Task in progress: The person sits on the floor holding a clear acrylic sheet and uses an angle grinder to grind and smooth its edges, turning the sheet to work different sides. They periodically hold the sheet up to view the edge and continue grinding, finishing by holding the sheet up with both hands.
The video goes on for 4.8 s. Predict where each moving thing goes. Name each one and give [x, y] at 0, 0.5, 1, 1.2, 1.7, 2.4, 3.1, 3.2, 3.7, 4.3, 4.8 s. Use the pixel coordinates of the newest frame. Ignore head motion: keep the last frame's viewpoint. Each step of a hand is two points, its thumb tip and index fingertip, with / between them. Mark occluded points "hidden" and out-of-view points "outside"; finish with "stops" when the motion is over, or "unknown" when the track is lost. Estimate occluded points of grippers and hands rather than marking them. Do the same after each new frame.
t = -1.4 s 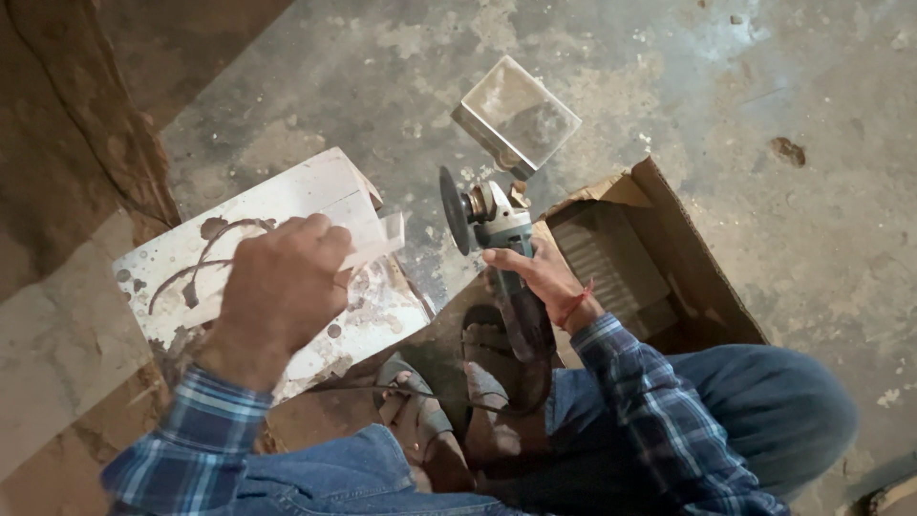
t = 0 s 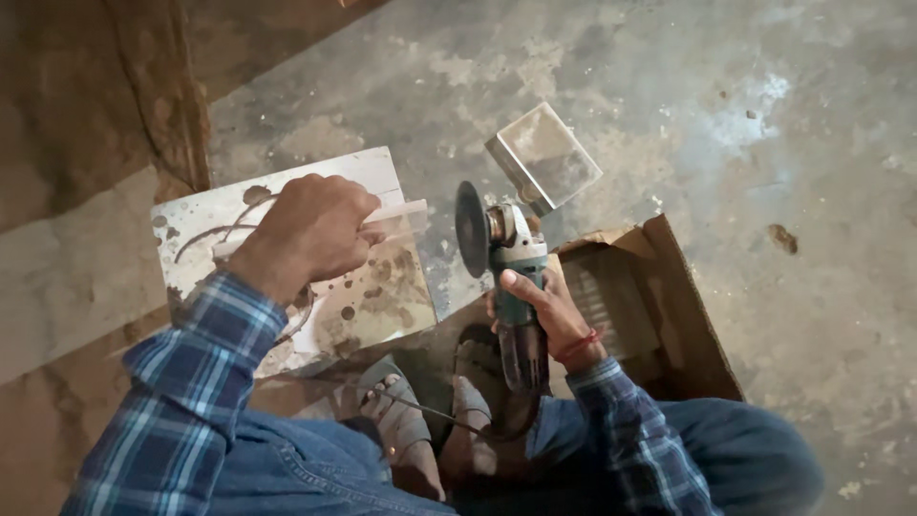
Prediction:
clear acrylic sheet: [327, 236] [332, 233] [327, 236] [324, 235] [324, 233] [328, 234] [333, 237] [333, 236] [326, 239] [323, 236] [300, 193]
corded angle grinder: [517, 284] [513, 291] [502, 288] [499, 286] [496, 285] [490, 288] [486, 289] [492, 290] [513, 294] [520, 284] [495, 297]
left hand: [377, 237]/[366, 222] [370, 231]/[359, 224] [369, 230]/[361, 224] [367, 231]/[363, 224] [370, 230]/[361, 225] [367, 231]/[359, 223] [362, 226]/[352, 225] [367, 227]/[355, 224] [373, 234]/[356, 221] [364, 220]/[353, 213] [306, 184]/[307, 179]
right hand: [508, 273]/[497, 286] [522, 267]/[499, 296] [502, 262]/[484, 292] [498, 261]/[482, 290] [499, 263]/[480, 294] [486, 262]/[475, 288] [482, 261]/[473, 282] [484, 264]/[477, 282] [495, 291]/[494, 295] [508, 284]/[506, 281] [495, 287]/[480, 295]

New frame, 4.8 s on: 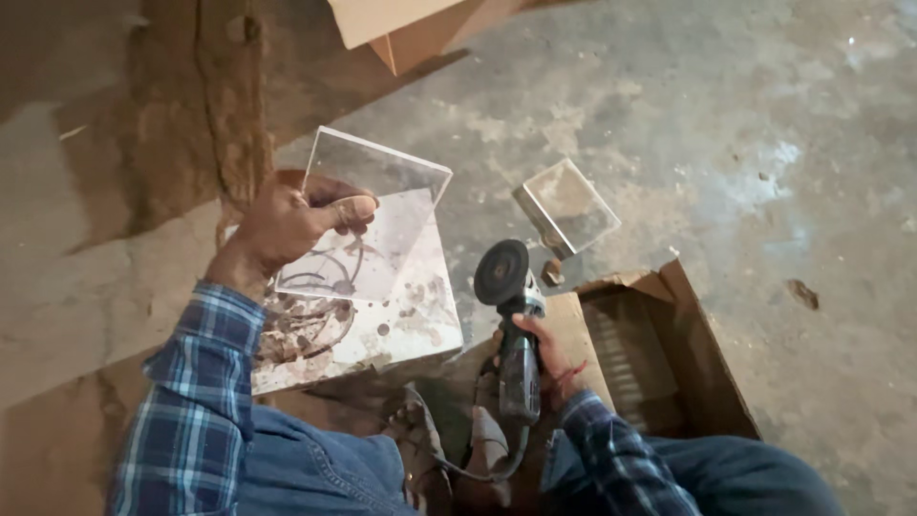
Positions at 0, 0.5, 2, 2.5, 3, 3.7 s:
clear acrylic sheet: [362, 215] [344, 196] outside outside [192, 222] [376, 228]
corded angle grinder: [519, 327] [513, 325] hidden hidden [496, 293] [502, 327]
left hand: [369, 207]/[368, 204] [343, 181]/[352, 180] outside outside/[8, 277] [130, 223]/[163, 157] [413, 231]/[393, 193]

